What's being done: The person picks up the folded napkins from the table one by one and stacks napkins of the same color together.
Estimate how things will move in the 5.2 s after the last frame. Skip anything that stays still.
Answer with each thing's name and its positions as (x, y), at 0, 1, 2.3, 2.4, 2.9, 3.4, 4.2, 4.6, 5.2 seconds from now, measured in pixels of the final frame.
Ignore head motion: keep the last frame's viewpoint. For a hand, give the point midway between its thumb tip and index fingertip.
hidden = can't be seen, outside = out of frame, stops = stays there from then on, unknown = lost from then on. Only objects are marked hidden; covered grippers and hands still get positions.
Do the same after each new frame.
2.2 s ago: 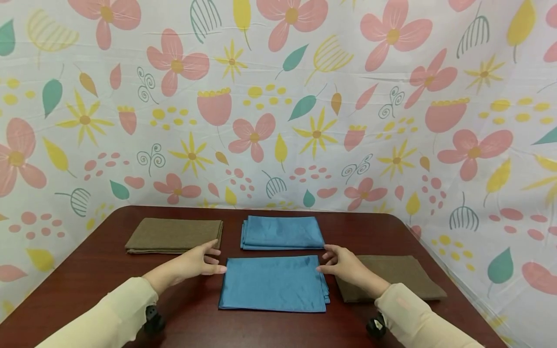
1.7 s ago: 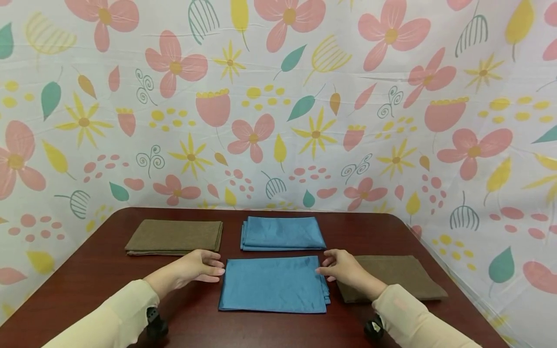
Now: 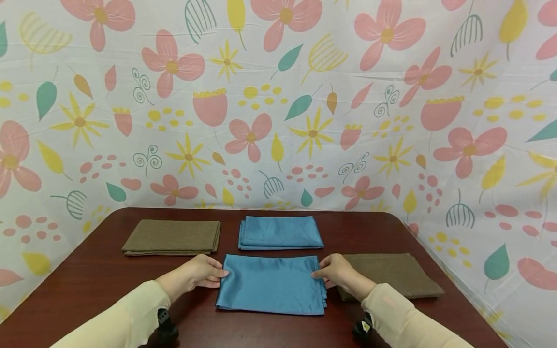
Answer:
folded blue napkin: (271, 283) (273, 278) (277, 254) (278, 252) (279, 244) (280, 237) (280, 230) (279, 227) (280, 225)
left hand: (235, 273) (235, 268) (241, 247) (241, 245) (245, 237) (246, 231) (246, 222) (246, 220) (249, 217)
right hand: (325, 273) (323, 268) (326, 243) (326, 241) (326, 233) (327, 228) (327, 223) (326, 219) (325, 216)

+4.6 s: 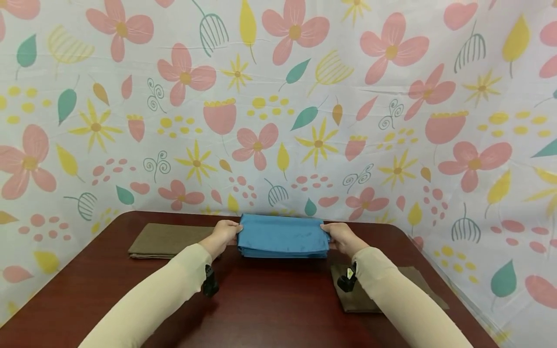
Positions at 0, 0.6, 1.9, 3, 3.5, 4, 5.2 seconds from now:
left hand: (250, 226) (253, 223) (256, 229) (254, 238) (252, 241) (254, 243) (296, 265)
right hand: (329, 228) (329, 225) (327, 228) (329, 231) (336, 232) (350, 234) (387, 240)

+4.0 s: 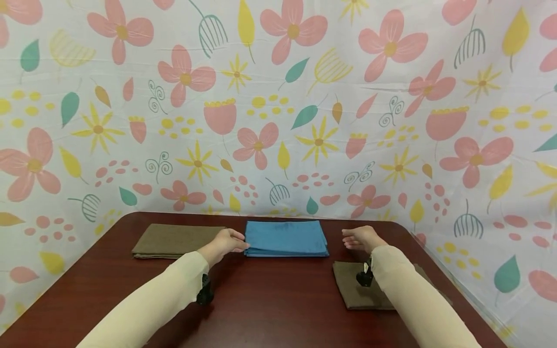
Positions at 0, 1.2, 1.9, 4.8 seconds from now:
folded brown napkin: (393, 285) (393, 285) (393, 285) (376, 284)
left hand: (256, 242) (298, 263) (329, 270) (344, 277)
right hand: (352, 232) (389, 238) (416, 247) (423, 272)

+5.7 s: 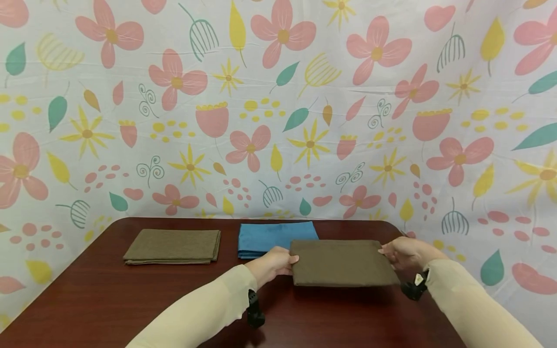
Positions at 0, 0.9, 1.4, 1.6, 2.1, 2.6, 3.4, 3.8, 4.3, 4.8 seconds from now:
folded brown napkin: (342, 263) (320, 250) (313, 243) (308, 242) (298, 237) (279, 234) (251, 228) (238, 225) (222, 224) (205, 226)
left hand: (309, 258) (286, 243) (279, 238) (274, 235) (264, 230) (245, 231) (219, 224) (205, 220) (189, 219) (172, 219)
right hand: (392, 254) (370, 240) (367, 235) (361, 234) (347, 229) (329, 220) (302, 219) (291, 216) (275, 216) (258, 219)

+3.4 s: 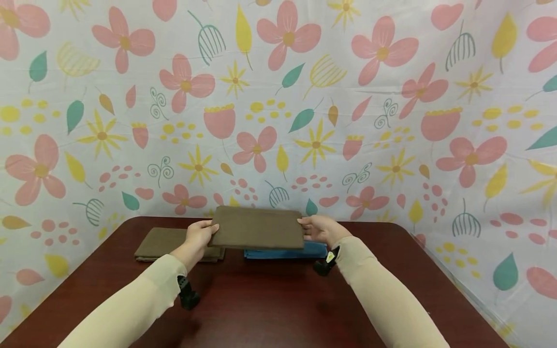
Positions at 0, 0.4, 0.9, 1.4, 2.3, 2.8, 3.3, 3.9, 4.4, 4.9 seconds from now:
folded brown napkin: (257, 227) (245, 224) (228, 223) (213, 225) (187, 230) (185, 235) (185, 238) stops
left hand: (226, 223) (212, 219) (196, 218) (180, 218) (157, 223) (155, 227) (155, 231) (156, 235) (157, 236) (151, 236)
right hand: (307, 219) (296, 216) (281, 216) (264, 219) (241, 225) (238, 227) (237, 230) (236, 233) (235, 234) (240, 231)

